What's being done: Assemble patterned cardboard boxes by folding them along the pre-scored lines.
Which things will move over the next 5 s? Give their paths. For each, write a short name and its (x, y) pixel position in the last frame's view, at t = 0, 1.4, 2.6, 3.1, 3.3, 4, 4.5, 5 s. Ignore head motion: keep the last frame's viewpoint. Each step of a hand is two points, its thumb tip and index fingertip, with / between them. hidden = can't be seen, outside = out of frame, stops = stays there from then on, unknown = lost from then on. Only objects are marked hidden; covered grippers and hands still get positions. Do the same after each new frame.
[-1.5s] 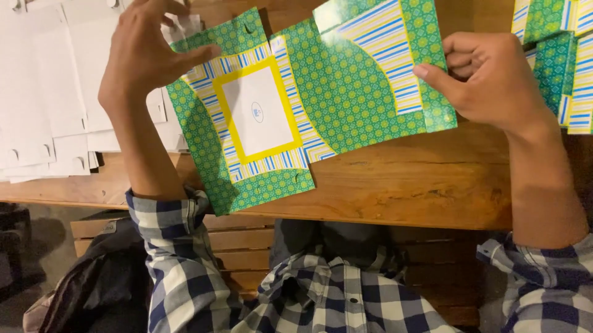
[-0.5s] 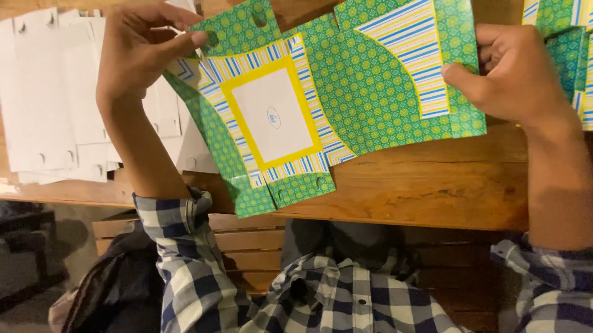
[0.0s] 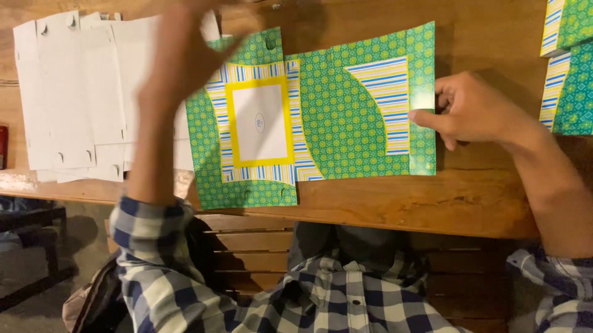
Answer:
green patterned cardboard box blank: (309, 117) (300, 110) (298, 114) (294, 116) (295, 115) (294, 116) (290, 116) (294, 122)
left hand: (273, 43)/(272, 22) (369, 86)/(345, 41) (372, 85)/(342, 55) (378, 82)/(346, 46) (374, 77)/(342, 45) (381, 134)/(386, 69) (391, 149)/(386, 74) (388, 169)/(399, 92)
right hand: (410, 119)/(416, 126) (418, 92)/(427, 84) (422, 77)/(415, 70) (409, 78)/(402, 64) (413, 71)/(415, 40) (400, 93)/(395, 79) (390, 99)/(393, 75) (407, 74)/(419, 50)

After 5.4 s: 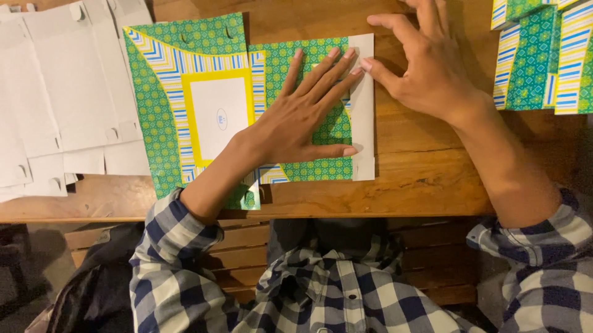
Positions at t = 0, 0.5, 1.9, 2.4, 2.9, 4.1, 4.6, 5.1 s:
left hand: (360, 153)/(364, 68) (355, 154)/(361, 81) (367, 159)/(365, 71) (368, 161)/(365, 69) (368, 172)/(365, 68) (364, 179)/(361, 67) stops
right hand: (365, 60)/(375, 21) (368, 68)/(374, 31) (368, 87)/(382, 17) unknown

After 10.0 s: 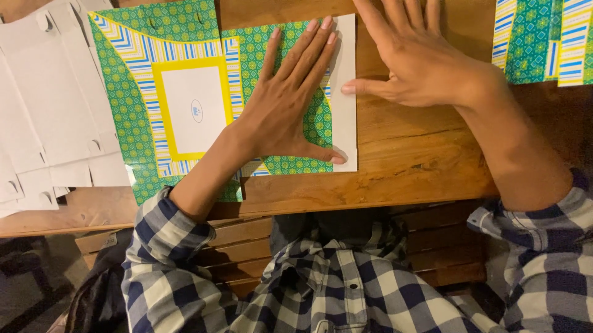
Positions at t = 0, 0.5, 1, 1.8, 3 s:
left hand: (353, 169)/(337, 39) (353, 169)/(337, 39) (352, 170)/(338, 39) (346, 175)/(340, 43) (267, 74)/outside
right hand: (341, 90)/outside (346, 139)/outside (344, 157)/(332, 13) (342, 116)/outside (385, 60)/(365, 79)

